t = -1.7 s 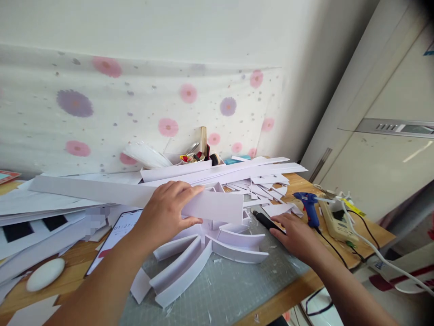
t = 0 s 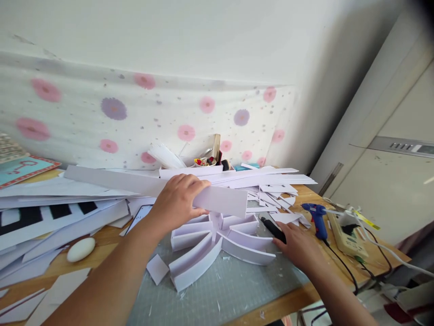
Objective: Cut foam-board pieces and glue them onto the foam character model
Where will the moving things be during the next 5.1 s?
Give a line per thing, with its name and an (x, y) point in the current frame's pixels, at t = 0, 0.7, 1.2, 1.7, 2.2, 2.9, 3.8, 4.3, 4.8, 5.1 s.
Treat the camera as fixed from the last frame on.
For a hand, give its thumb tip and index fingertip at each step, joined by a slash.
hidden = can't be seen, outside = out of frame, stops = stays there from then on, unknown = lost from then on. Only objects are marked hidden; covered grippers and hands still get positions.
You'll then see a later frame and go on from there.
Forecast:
long white foam-board strip: (155, 187) (154, 188) (154, 189) (154, 189) (154, 189) (146, 184) (157, 192) (162, 193) (161, 189) (154, 189)
black utility knife: (278, 234) (249, 262) (231, 255) (230, 255) (235, 257) (233, 272) (281, 255) (297, 250) stops
left hand: (206, 209)/(209, 189) (211, 210)/(218, 184) (218, 212)/(218, 183) (217, 211)/(218, 182) (214, 210)/(217, 183) (202, 199)/(208, 176) (210, 217)/(221, 193) (212, 223)/(223, 196) (207, 215)/(219, 193) (203, 214)/(213, 195)
right hand: (278, 238)/(277, 225) (247, 254)/(247, 244) (228, 228)/(230, 229) (230, 231)/(229, 230) (235, 225)/(231, 227) (234, 260)/(230, 265) (249, 201)/(245, 201) (247, 203)/(241, 203) (241, 205)/(242, 203) (245, 206)/(246, 208)

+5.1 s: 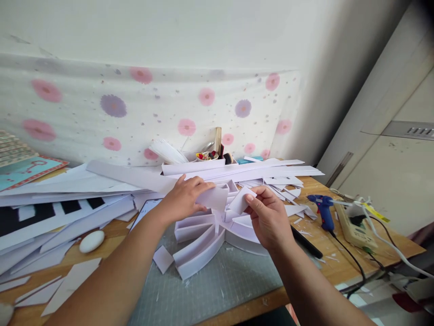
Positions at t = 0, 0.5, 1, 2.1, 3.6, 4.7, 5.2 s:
long white foam-board strip: (156, 181) (159, 188) (159, 188) (159, 188) (171, 191) (224, 167) (259, 204)
black utility knife: (304, 241) (304, 241) (304, 241) (304, 241) (304, 241) (304, 241) (296, 233)
small white foam-board piece: (241, 202) (193, 245) (185, 251) (223, 201) (228, 224) hidden hidden
left hand: (205, 205)/(214, 186) (169, 222)/(176, 219) (173, 279)/(179, 273) (221, 213)/(225, 195) (211, 226)/(223, 212) unknown
right hand: (246, 196)/(247, 197) (202, 241)/(198, 235) (192, 248)/(187, 243) (235, 205)/(225, 197) (229, 238)/(232, 223) (269, 189)/(233, 186) (268, 183)/(260, 190)

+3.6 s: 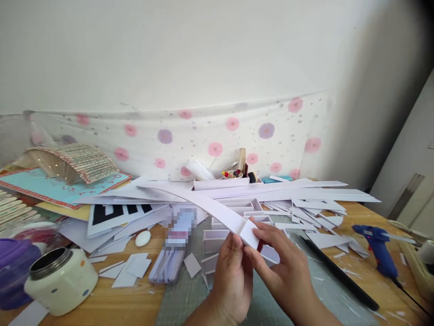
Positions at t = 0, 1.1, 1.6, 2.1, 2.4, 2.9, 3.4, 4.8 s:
long white foam-board strip: (203, 201) (247, 184) (283, 223) (268, 245) (267, 236) (265, 231) stops
black utility knife: (339, 273) (339, 273) (331, 264) (324, 256) (329, 260) (288, 296) (270, 305) (260, 300)
right hand: (251, 247)/(253, 233) (281, 203)/(253, 199) (289, 202)/(283, 208) (320, 257)/(319, 246) (337, 266)/(331, 255) (307, 316)/(282, 272) outside/(262, 290) (262, 317)/(246, 278)

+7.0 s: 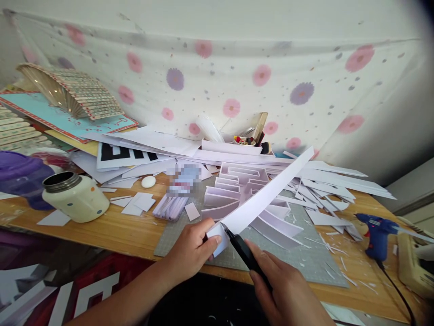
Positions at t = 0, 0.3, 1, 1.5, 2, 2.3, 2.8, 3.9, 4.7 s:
long white foam-board strip: (267, 195) (269, 193) (259, 195) (264, 200) (256, 167) (246, 143) (238, 136) (267, 154) (267, 154)
black utility knife: (248, 255) (249, 256) (332, 246) (327, 240) (321, 233) (315, 226) (315, 226) (315, 226) (329, 249)
small white foam-board piece: hidden hidden hidden hidden hidden hidden (174, 150) (204, 169) (204, 168)
left hand: (221, 234)/(219, 242) (221, 233)/(218, 242) (216, 225)/(209, 232) (216, 227)/(215, 237) (208, 195)/(216, 198) (200, 160)/(205, 163) (173, 144)/(173, 151) (206, 167)/(205, 170) (206, 167)/(204, 168)
right hand: (257, 271)/(240, 240) (258, 273)/(240, 241) (326, 255)/(320, 236) (269, 218)/(259, 191) (257, 191)/(241, 166) (244, 167)/(229, 147) (212, 144)/(212, 138) (315, 214)/(309, 207) (318, 238)/(316, 226)

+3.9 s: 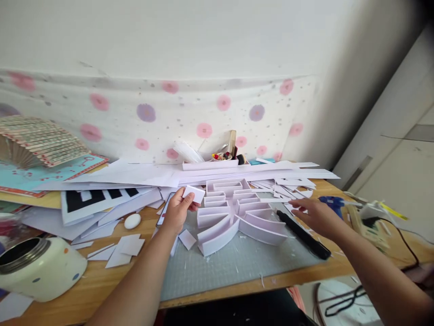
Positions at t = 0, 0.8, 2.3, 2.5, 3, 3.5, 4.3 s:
black utility knife: (303, 235) (304, 236) (266, 206) (260, 203) (260, 191) (265, 194) (257, 167)
small white foam-board piece: (194, 195) (194, 194) (198, 197) (193, 195) (199, 204) (203, 206) (213, 194)
white foam character model: (233, 209) (233, 209) (233, 209) (233, 209) (233, 208) (234, 209) (226, 181)
left hand: (195, 193)/(195, 195) (196, 193)/(193, 194) (201, 195)/(200, 198) (195, 191)/(195, 196) (201, 200)/(201, 202) (204, 201)/(203, 206) (215, 191)/(214, 190)
right hand: (293, 208)/(287, 204) (301, 229)/(297, 219) (265, 211)/(263, 209) (260, 210)/(255, 205) (255, 197)/(259, 198) (264, 204)/(263, 203) (252, 179)/(253, 180)

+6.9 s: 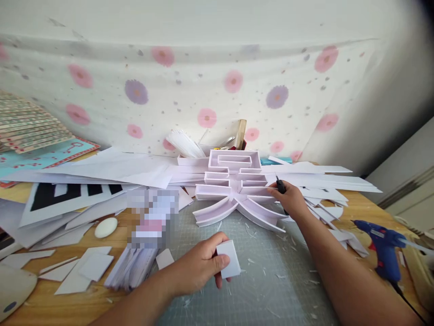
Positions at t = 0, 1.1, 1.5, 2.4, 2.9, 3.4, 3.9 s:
black utility knife: (282, 191) (236, 231) (234, 240) (238, 234) (241, 230) (241, 236) (243, 230)
small white foam-board piece: (229, 259) (218, 238) (216, 241) (217, 234) (221, 234) stops
left hand: (234, 255)/(233, 257) (221, 232)/(226, 229) (218, 235)/(228, 226) (219, 231)/(222, 234) (216, 230)/(225, 231) (215, 228)/(228, 234) (231, 260)/(222, 214)
right hand: (268, 188)/(271, 190) (218, 238)/(212, 219) (217, 237)/(210, 221) (224, 232)/(220, 222) (228, 227)/(224, 218) (227, 228)/(225, 220) (226, 229)/(223, 222)

